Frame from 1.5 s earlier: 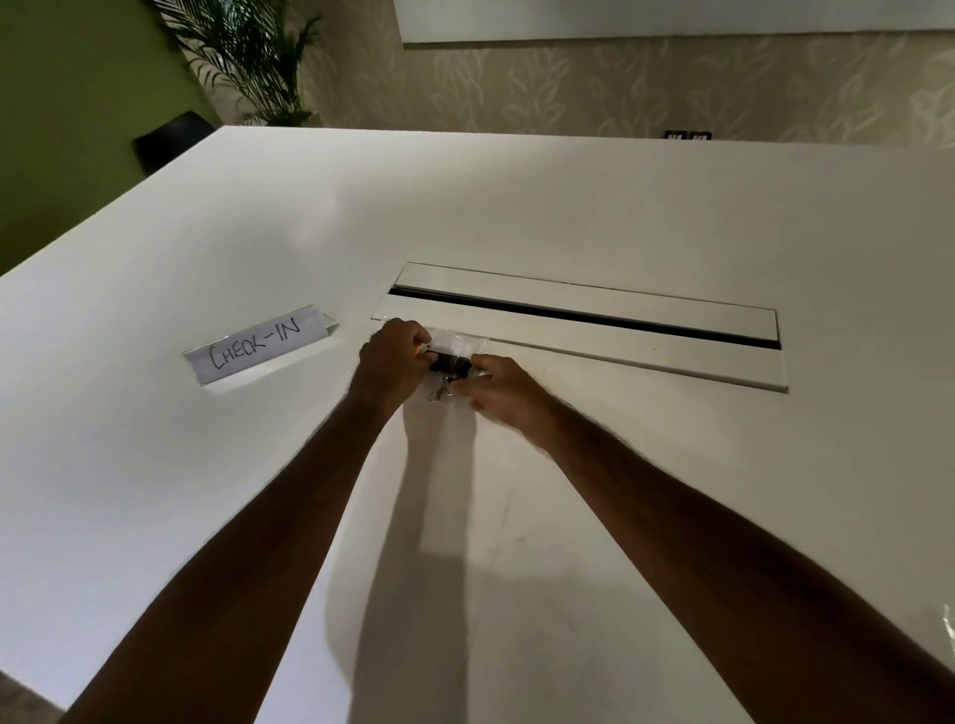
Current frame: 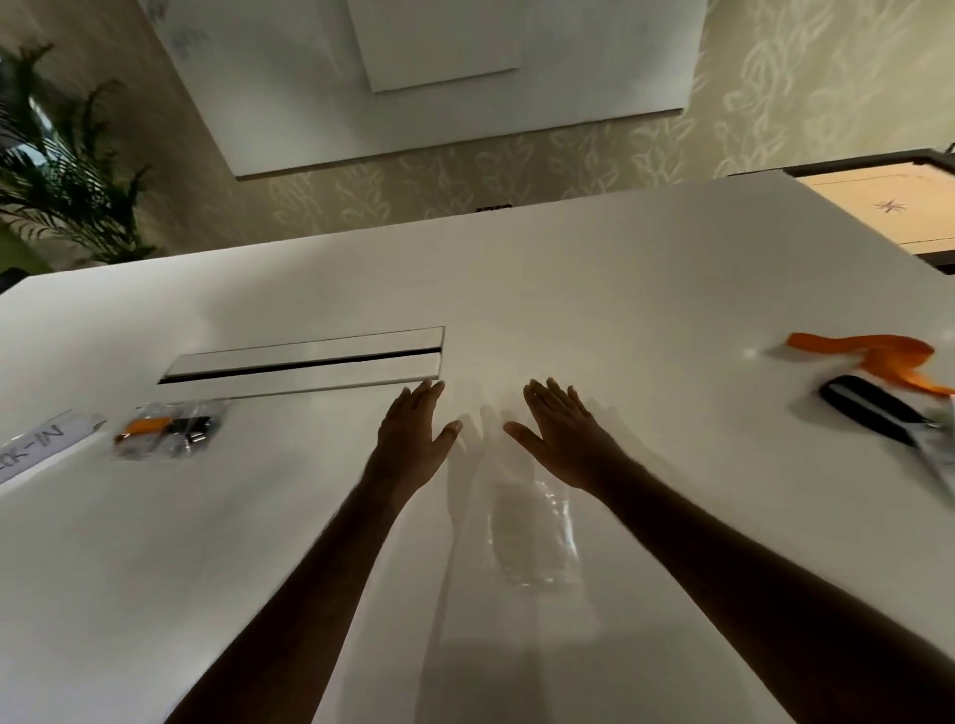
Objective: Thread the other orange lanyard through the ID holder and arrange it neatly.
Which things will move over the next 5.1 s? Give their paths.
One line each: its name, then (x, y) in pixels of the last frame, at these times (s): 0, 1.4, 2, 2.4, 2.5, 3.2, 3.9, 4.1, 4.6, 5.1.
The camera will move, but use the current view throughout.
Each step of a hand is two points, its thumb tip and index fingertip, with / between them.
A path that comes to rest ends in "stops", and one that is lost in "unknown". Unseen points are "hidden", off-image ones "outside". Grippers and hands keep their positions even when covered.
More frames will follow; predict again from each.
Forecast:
ID holder with orange lanyard: (895, 361) (895, 361) outside outside outside outside (775, 418) (745, 418) (682, 406) (670, 381)
left hand: (456, 421)/(437, 383) (756, 463)/(736, 415) (835, 445)/(797, 398) (879, 425)/(827, 381) (906, 419)/(848, 376) outside/(939, 365) (691, 419)/(693, 423) (660, 420)/(665, 425) (618, 426)/(617, 419) (611, 401)/(601, 392)
right hand: (509, 423)/(531, 383) (787, 472)/(817, 429) (943, 446)/outside outside outside (910, 384)/(913, 335) (764, 420)/(745, 394) (733, 446)/(722, 414) (700, 417)/(693, 429) (658, 466)/(645, 484)

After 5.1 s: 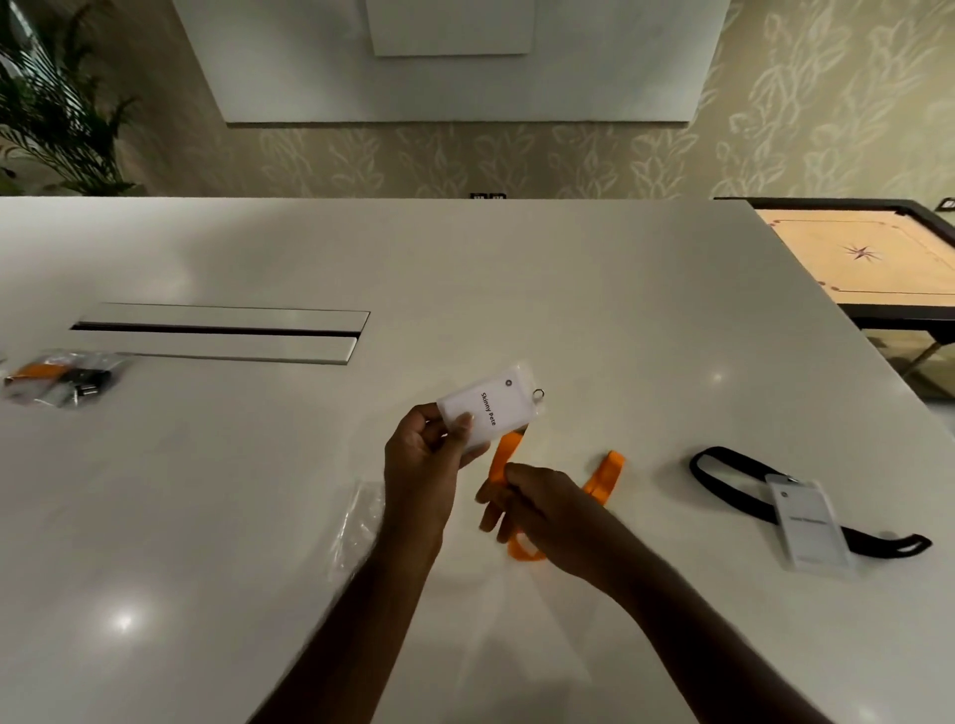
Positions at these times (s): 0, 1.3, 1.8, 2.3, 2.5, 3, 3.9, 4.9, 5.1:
ID holder with orange lanyard: (489, 408) (524, 462) (501, 416) (491, 409) (492, 416) (533, 440) (512, 395) (499, 386) (490, 385)
left hand: (466, 416)/(459, 405) (499, 453)/(502, 436) (478, 415)/(475, 401) (468, 405)/(461, 394) (468, 410)/(458, 401) (506, 426)/(503, 414) (481, 397)/(487, 378) (471, 390)/(472, 375) (464, 388)/(458, 376)
right hand: (500, 487)/(484, 503) (554, 292)/(530, 292) (517, 448)/(512, 457) (499, 475)/(531, 460) (512, 451)/(544, 439) (543, 345)/(565, 332) (538, 435)/(535, 427) (519, 428)/(505, 431) (514, 434)/(497, 448)

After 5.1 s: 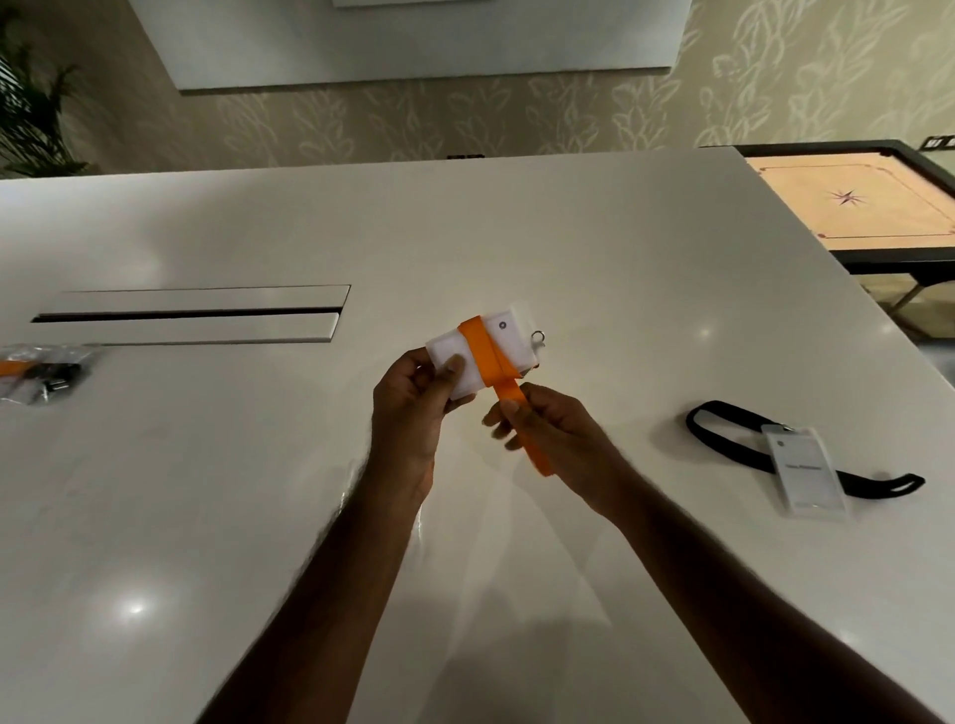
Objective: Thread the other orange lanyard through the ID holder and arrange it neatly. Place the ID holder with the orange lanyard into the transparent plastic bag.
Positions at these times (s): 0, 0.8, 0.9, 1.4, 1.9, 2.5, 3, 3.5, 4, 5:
ID holder with orange lanyard: (482, 352) (518, 406) (518, 408) (525, 423) (511, 401) (528, 410) (515, 439) (520, 450) (563, 451) (621, 460)
transparent plastic bag: (351, 490) (351, 490) (351, 490) (351, 490) (351, 490) (351, 490) (380, 521) (371, 519) (466, 503) (577, 482)
left hand: (455, 358)/(447, 345) (499, 400)/(499, 389) (499, 402)/(497, 391) (494, 418)/(496, 404) (485, 408)/(479, 399) (498, 451)/(475, 433) (363, 471)/(336, 463) (337, 466)/(337, 465) (437, 452)/(421, 434) (544, 509)/(534, 497)
right hand: (509, 402)/(493, 417) (536, 357)/(507, 375) (535, 357)/(506, 373) (527, 403)/(518, 396) (522, 395)/(510, 380) (529, 409)/(521, 396) (510, 435)/(510, 447) (520, 449)/(515, 448) (564, 451)/(559, 457) (622, 461)/(633, 425)

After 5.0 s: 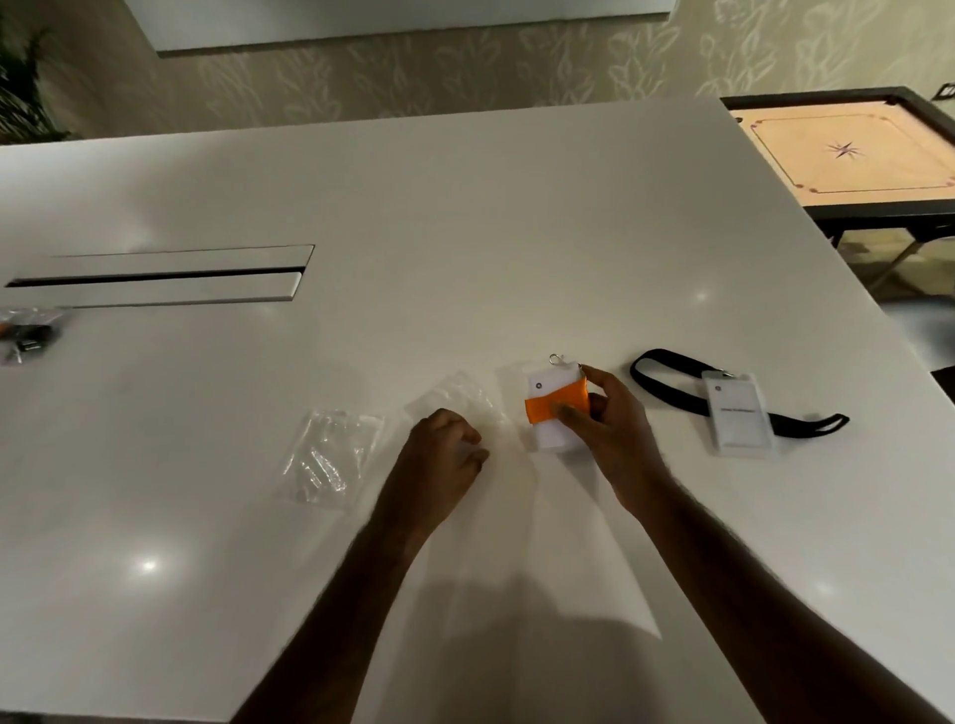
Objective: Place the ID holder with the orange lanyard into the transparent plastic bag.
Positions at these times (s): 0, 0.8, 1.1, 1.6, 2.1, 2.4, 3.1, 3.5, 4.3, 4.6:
ID holder with orange lanyard: (557, 405) (531, 432) (531, 422) (531, 410) (540, 415) (533, 414) (511, 420) (520, 427) (523, 432) (526, 433)
transparent plastic bag: (460, 406) (467, 399) (468, 394) (471, 388) (485, 387) (472, 373) (454, 339) (488, 351) (512, 357) (504, 354)
left hand: (482, 452)/(474, 441) (490, 434)/(484, 436) (495, 431)/(484, 435) (488, 418)/(484, 424) (488, 423)/(477, 414) (480, 401)/(477, 398) (479, 367)/(472, 371) (466, 370)/(468, 364) (467, 379)/(466, 364) (473, 381)/(469, 373)
right hand: (555, 404)/(571, 371) (532, 429)/(531, 380) (530, 418)/(532, 373) (532, 402)/(535, 361) (537, 413)/(535, 368) (526, 416)/(531, 370) (501, 423)/(495, 375) (520, 427)/(500, 377) (517, 448)/(488, 372) (525, 446)/(503, 372)

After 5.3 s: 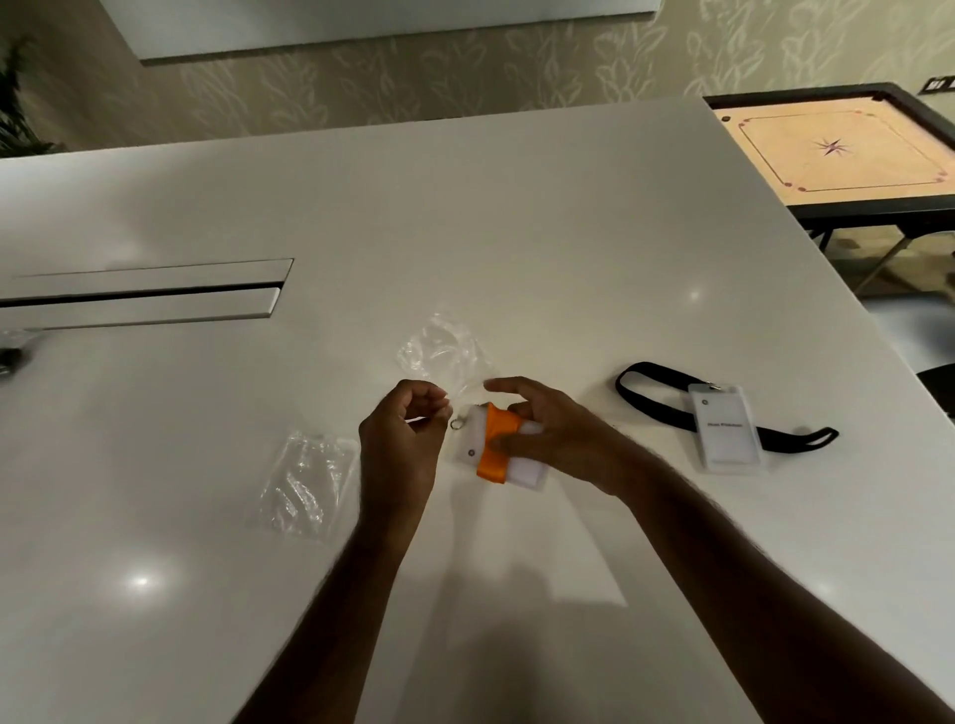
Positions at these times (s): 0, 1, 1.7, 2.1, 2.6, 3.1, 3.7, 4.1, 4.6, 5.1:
ID holder with orange lanyard: (501, 446) (494, 405) (493, 394) (488, 397) (484, 401) (487, 400) (501, 392) (497, 388) (501, 385) (506, 387)
transparent plastic bag: (443, 355) (448, 355) (422, 344) (424, 338) (398, 365) (416, 357) (439, 338) (417, 346) (439, 337) (447, 340)
left hand: (445, 409)/(440, 398) (455, 406)/(437, 386) (453, 407)/(440, 389) (458, 397)/(442, 375) (457, 383)/(441, 367) (466, 396)/(462, 379) (472, 395)/(466, 391) (479, 394)/(472, 378) (474, 392)/(469, 378) (481, 398)/(474, 388)
right hand: (489, 439)/(483, 385) (481, 411)/(494, 358) (492, 389)/(505, 354) (483, 407)/(490, 367) (475, 395)/(480, 367) (478, 398)/(468, 369) (500, 381)/(497, 351) (500, 391)/(488, 356) (504, 380)/(502, 345) (505, 380)/(507, 352)

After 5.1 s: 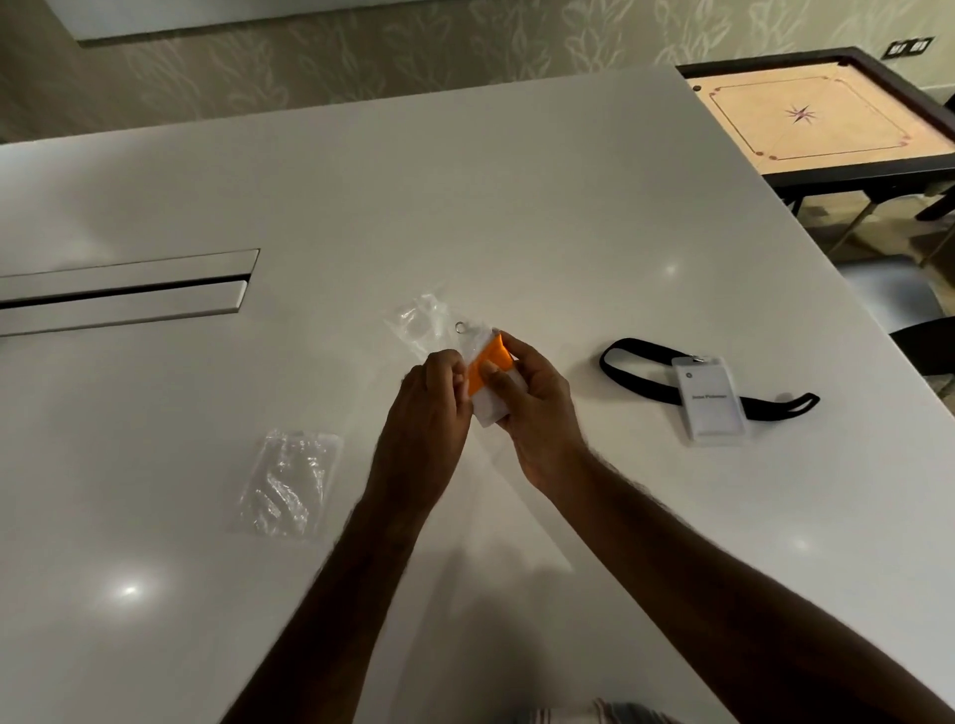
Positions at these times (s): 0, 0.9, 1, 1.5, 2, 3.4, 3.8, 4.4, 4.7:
ID holder with orange lanyard: (489, 372) (476, 391) (476, 390) (469, 401) (468, 390) (451, 402) (428, 408) (406, 414) (401, 419)
transparent plastic bag: (425, 325) (433, 407) (432, 410) (445, 414) (453, 412) (451, 406) (429, 412) (406, 418) (402, 423)
left hand: (465, 384)/(457, 374) (445, 363)/(457, 356) (443, 365)/(454, 354) (451, 372)/(465, 366) (466, 389)/(469, 357) (407, 382)/(407, 372) (384, 392)/(388, 383) (361, 392)/(360, 391) (357, 395)/(359, 392)
right hand: (488, 365)/(489, 335) (469, 382)/(471, 367) (471, 385)/(469, 368) (469, 393)/(474, 370) (459, 388)/(470, 353) (478, 367)/(480, 369) (462, 371)/(463, 374) (446, 374)/(444, 381) (443, 379)/(438, 384)

